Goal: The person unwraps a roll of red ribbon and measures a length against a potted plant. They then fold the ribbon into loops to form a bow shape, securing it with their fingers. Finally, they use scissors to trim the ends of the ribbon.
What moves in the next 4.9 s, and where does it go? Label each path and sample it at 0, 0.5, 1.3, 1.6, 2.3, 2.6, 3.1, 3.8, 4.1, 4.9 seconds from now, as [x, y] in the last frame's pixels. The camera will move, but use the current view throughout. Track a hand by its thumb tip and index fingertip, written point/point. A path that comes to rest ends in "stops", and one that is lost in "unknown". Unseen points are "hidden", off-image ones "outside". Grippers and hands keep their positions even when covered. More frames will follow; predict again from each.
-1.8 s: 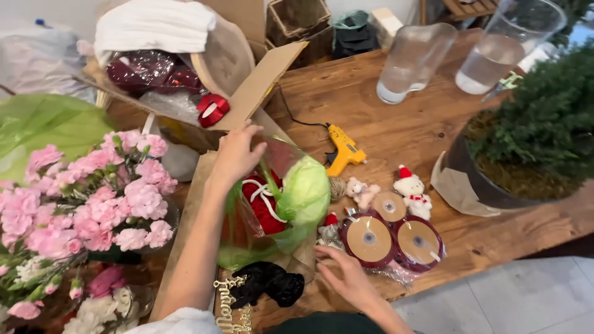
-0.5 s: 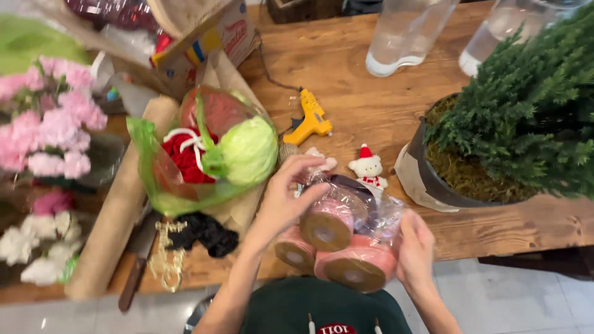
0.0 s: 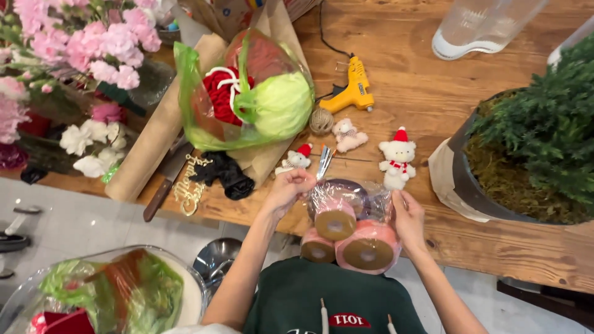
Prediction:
clear plastic pack of ribbon rolls: [349, 227] [347, 225] [352, 220] [353, 223] [377, 245] [356, 248] [345, 195] [342, 193] [343, 200] [318, 213]
roll of dark red velvet ribbon: [338, 197] hidden hidden hidden hidden hidden [327, 170] [323, 171] [273, 183] [306, 176]
left hand: [316, 182]/[314, 178] [310, 198]/[304, 201] [346, 207]/[362, 197] [364, 203]/[356, 200] [421, 254]/[391, 260] [379, 254]/[377, 253] [255, 171]/[256, 161] [314, 180]/[314, 167] [259, 167]/[265, 167] [275, 157]/[281, 134]
right hand: [398, 191]/[390, 192] [361, 214]/[389, 185] [311, 255]/[309, 245] [313, 256]/[313, 249] [448, 243]/[468, 221] [390, 211]/[362, 217] [371, 222]/[384, 204] [371, 221]/[377, 202] [372, 219]/[383, 202] [328, 200]/[338, 155]

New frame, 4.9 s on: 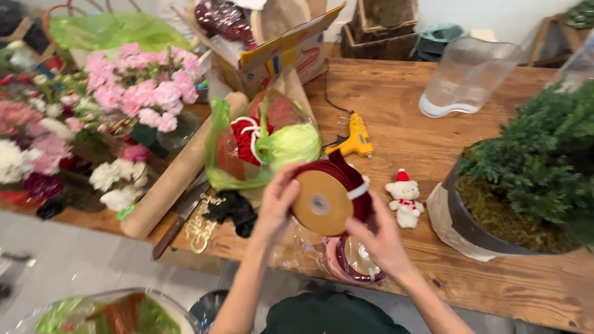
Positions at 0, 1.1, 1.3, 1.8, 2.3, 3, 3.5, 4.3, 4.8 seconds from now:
roll of dark red velvet ribbon: [327, 199] [340, 222] [342, 229] [356, 241] [363, 239] [350, 232] [340, 259] [313, 227] [337, 222]
left hand: [300, 183]/[304, 166] [347, 199]/[345, 195] [354, 194]/[344, 187] [361, 162]/[359, 152] [365, 166]/[376, 162] [357, 213]/[363, 193] [338, 231]/[338, 233] [371, 173]/[378, 156] [345, 81]/[347, 67]
right hand: [345, 219]/[352, 183] [342, 228]/[352, 208] [348, 227]/[352, 210] [370, 231]/[372, 219] [393, 223]/[384, 221] [378, 201]/[371, 200] [396, 132]/[387, 133] [316, 240]/[321, 228] [349, 213]/[347, 218]

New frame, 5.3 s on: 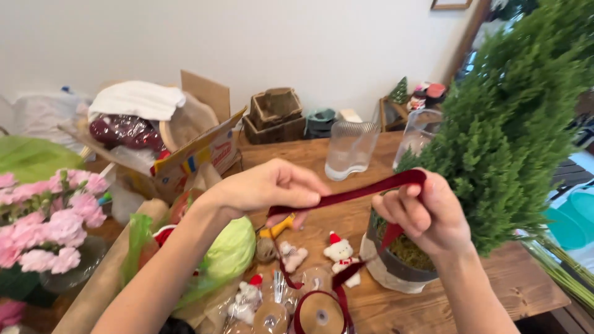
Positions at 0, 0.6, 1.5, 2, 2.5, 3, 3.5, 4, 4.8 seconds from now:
roll of dark red velvet ribbon: [321, 315] outside [309, 325] [310, 318] [308, 316] [313, 318] stops
left hand: [317, 199]/[327, 205] [216, 89]/[237, 122] [253, 153]/[268, 157] [296, 231]/[308, 230] [257, 233]/[260, 243] [286, 235]/[293, 244] [311, 251]/[319, 249] [320, 274]/[329, 277] [303, 242]/[311, 242]
right hand: [427, 181]/[408, 192] [385, 117]/[372, 148] [362, 151]/[349, 165] [363, 187]/[360, 208] [360, 193]/[338, 196] [340, 243]/[336, 253] [313, 241]/[302, 247] [337, 219]/[329, 221] [310, 251]/[304, 262]

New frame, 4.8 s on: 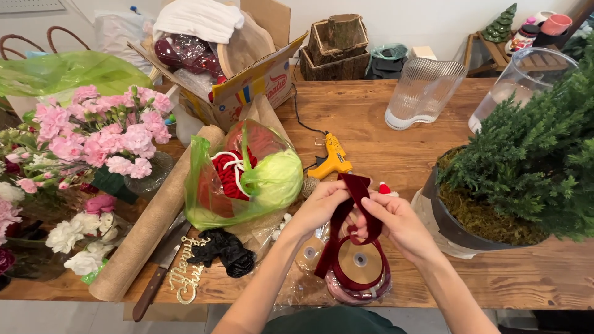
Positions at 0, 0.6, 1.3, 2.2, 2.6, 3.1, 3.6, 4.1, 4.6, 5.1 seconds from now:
left hand: [358, 189]/[367, 190] [356, 198]/[349, 219] [361, 188]/[367, 216] [368, 201]/[369, 202] [369, 200]/[368, 197] [362, 188]/[373, 188] [376, 202]/[372, 202] [341, 200]/[341, 199] [296, 182]/[298, 178] [346, 183]/[348, 181]
right hand: [364, 199]/[356, 209] [365, 229]/[363, 226] [370, 278]/[350, 252] [377, 204]/[372, 202] [372, 201]/[368, 199] [373, 197]/[372, 192] [375, 204]/[373, 199] [378, 197]/[373, 202] [429, 191]/[424, 198] [358, 220]/[345, 208]

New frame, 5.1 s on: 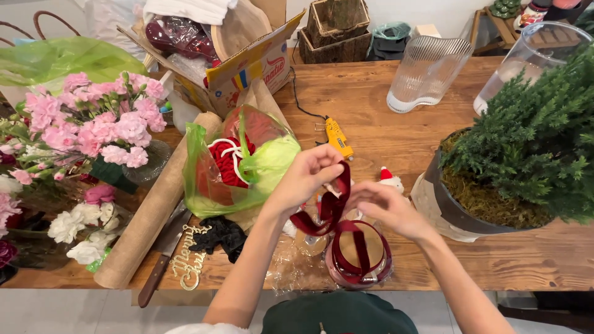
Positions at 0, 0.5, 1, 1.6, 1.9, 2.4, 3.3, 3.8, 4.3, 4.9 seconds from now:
left hand: [344, 168]/[346, 166] [342, 159]/[357, 168] [340, 180]/[340, 189] [313, 192]/[318, 192] [366, 189]/[362, 177] [337, 139]/[331, 117] [330, 152]/[335, 138] [320, 151]/[331, 137] [306, 190]/[302, 178] [321, 174]/[341, 165]
right hand: [357, 206]/[343, 193] [366, 186]/[366, 182] [367, 206]/[374, 198] [375, 212]/[380, 203] [373, 194]/[368, 180] [413, 169]/[403, 162] [377, 202]/[359, 177] [368, 199]/[365, 192] [422, 158]/[427, 176] [439, 136]/[439, 155]

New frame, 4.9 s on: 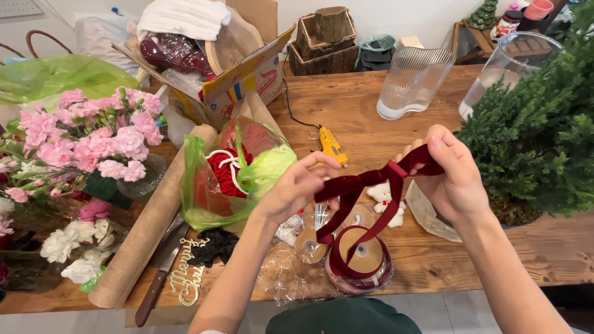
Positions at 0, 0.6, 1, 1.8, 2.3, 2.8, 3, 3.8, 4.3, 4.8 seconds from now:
left hand: [322, 179]/[340, 170] [327, 186]/[333, 177] [324, 178]/[328, 172] [318, 179]/[313, 190] [294, 161]/[299, 172] [312, 165]/[301, 172] [349, 187]/[361, 171] [352, 155]/[345, 155] [362, 145]/[364, 136] [368, 132]/[378, 131]
right hand: [432, 138]/[433, 156] [433, 139]/[442, 154] [429, 143]/[440, 163] [423, 161]/[435, 176] [415, 171]/[421, 191] [432, 155]/[444, 171] [428, 135]/[429, 157] [362, 156]/[365, 142] [377, 138]/[371, 142] [393, 135]/[377, 143]

